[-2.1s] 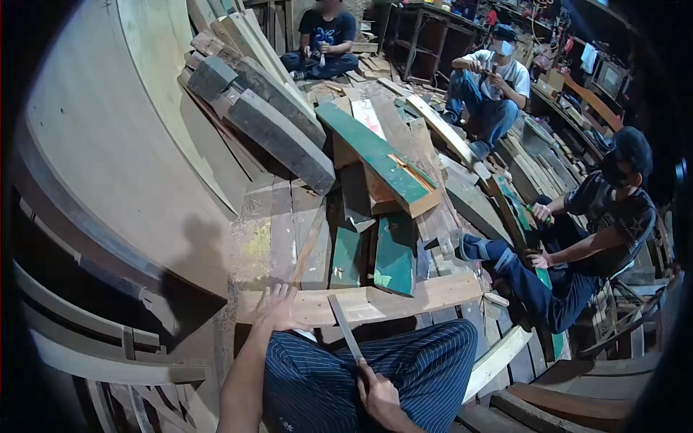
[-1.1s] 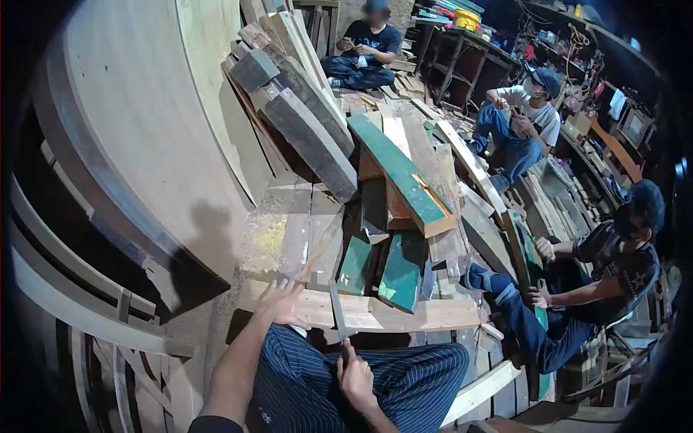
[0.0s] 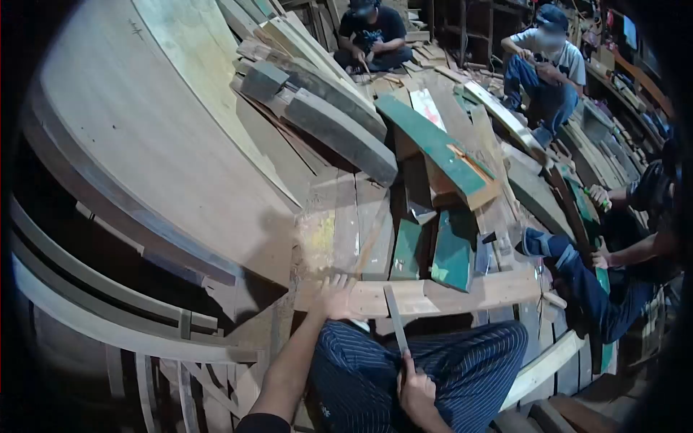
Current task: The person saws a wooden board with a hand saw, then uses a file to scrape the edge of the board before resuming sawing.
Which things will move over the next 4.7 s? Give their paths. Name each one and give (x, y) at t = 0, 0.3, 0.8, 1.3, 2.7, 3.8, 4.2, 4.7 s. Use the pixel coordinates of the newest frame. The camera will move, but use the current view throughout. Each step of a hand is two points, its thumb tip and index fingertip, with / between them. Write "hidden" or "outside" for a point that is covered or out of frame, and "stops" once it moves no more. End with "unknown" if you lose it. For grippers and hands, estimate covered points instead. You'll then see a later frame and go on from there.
flat metal file with red and black handle: (400, 333) (399, 323) (404, 332) (403, 341) (412, 294) (407, 322) (399, 298) (400, 307)
right hand: (398, 376)/(409, 351) (398, 365)/(409, 340) (401, 368)/(413, 344) (402, 381)/(412, 358) (418, 311)/(420, 306) (406, 354)/(415, 332) (400, 325)/(406, 308) (396, 351)/(410, 326)

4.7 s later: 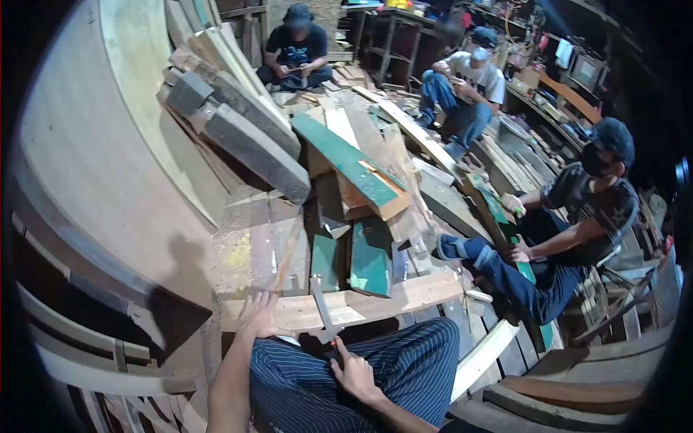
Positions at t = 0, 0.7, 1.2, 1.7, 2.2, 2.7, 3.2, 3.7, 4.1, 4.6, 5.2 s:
flat metal file with red and black handle: (326, 318) (330, 328) (330, 328) (330, 328) (330, 328) (330, 328) (327, 321) (338, 347) (327, 326) (328, 330) (338, 338)
right hand: (331, 361)/(339, 336) (416, 305)/(423, 273) unknown

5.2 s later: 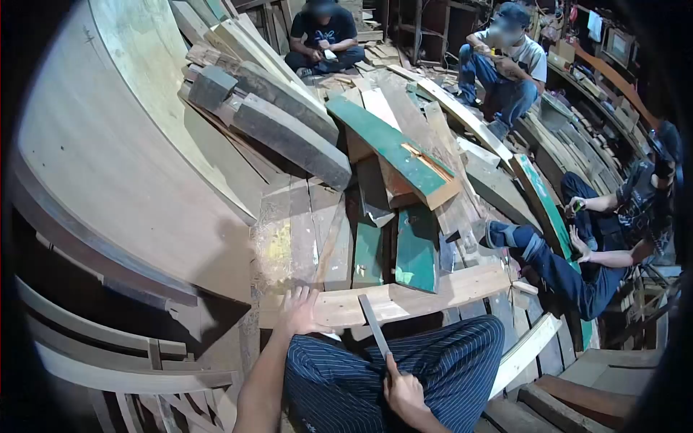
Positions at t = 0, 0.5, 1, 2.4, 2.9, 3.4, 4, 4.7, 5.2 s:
flat metal file with red and black handle: (379, 337) (376, 329) (375, 326) (381, 338) (371, 316) (376, 318) (379, 330) (363, 318) (373, 328)
right hand: (385, 376)/(390, 347) (382, 370)/(388, 345) (380, 367)/(387, 339) (388, 383)/(395, 353) (379, 356)/(384, 326) (385, 358)/(390, 329) (388, 372)/(392, 339) (367, 356)/(374, 324) (382, 370)/(387, 338)

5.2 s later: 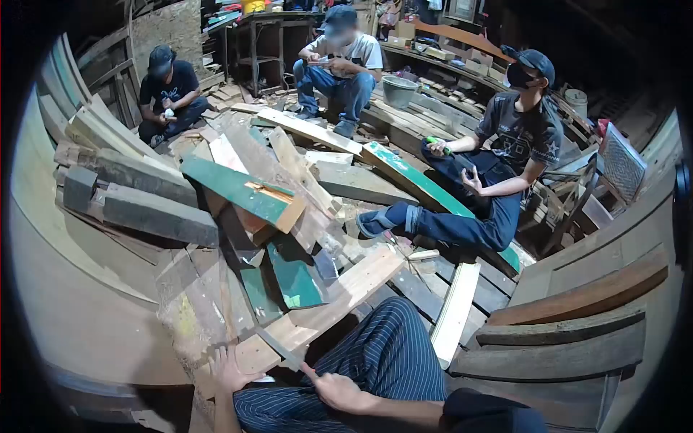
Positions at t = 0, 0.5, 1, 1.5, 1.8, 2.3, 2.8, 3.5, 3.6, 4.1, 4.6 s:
flat metal file with red and black handle: (289, 356) (299, 368) (295, 370) (277, 361) (275, 358) (280, 354) (292, 361) (283, 351) (274, 346) (274, 342) (282, 350)
right hand: (322, 388)/(307, 359) (335, 401)/(317, 371) (333, 406)/(314, 378) (305, 389)/(291, 360) (302, 386)/(290, 358) (314, 385)/(298, 357) (328, 394)/(312, 367) (302, 374)/(291, 350) (292, 369)/(283, 343) (297, 368)/(287, 340) (312, 383)/(302, 356)

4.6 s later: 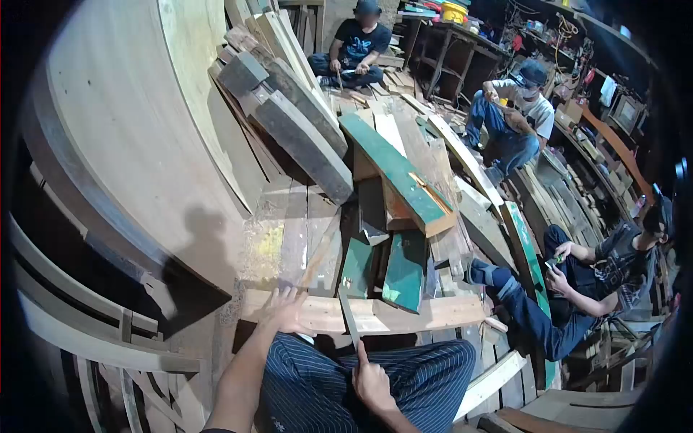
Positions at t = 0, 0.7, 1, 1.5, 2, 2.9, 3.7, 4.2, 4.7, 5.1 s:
right hand: (355, 368)/(365, 342) (351, 358)/(361, 334) (360, 369)/(370, 345) (357, 358)/(366, 335) (357, 354)/(363, 335) (370, 366)/(375, 341) (367, 365)/(370, 340) (357, 365)/(366, 339) (355, 361)/(364, 335) (357, 356)/(366, 326)

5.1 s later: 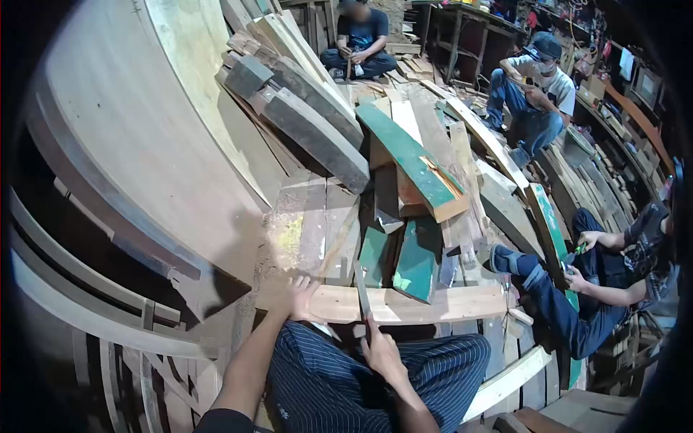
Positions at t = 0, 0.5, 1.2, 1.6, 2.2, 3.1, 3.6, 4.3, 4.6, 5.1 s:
flat metal file with red and black handle: (365, 303) (363, 308) (366, 333) (365, 343) (366, 330) (367, 319) (369, 317) (371, 314) (370, 315) (360, 323)
right hand: (364, 346)/(374, 316) (358, 345)/(371, 320) (366, 370)/(375, 348) (364, 381)/(372, 353) (364, 369)/(373, 343) (363, 361)/(375, 336) (364, 359)/(377, 333) (362, 354)/(387, 336) (360, 352)/(370, 347) (348, 360)/(356, 360)

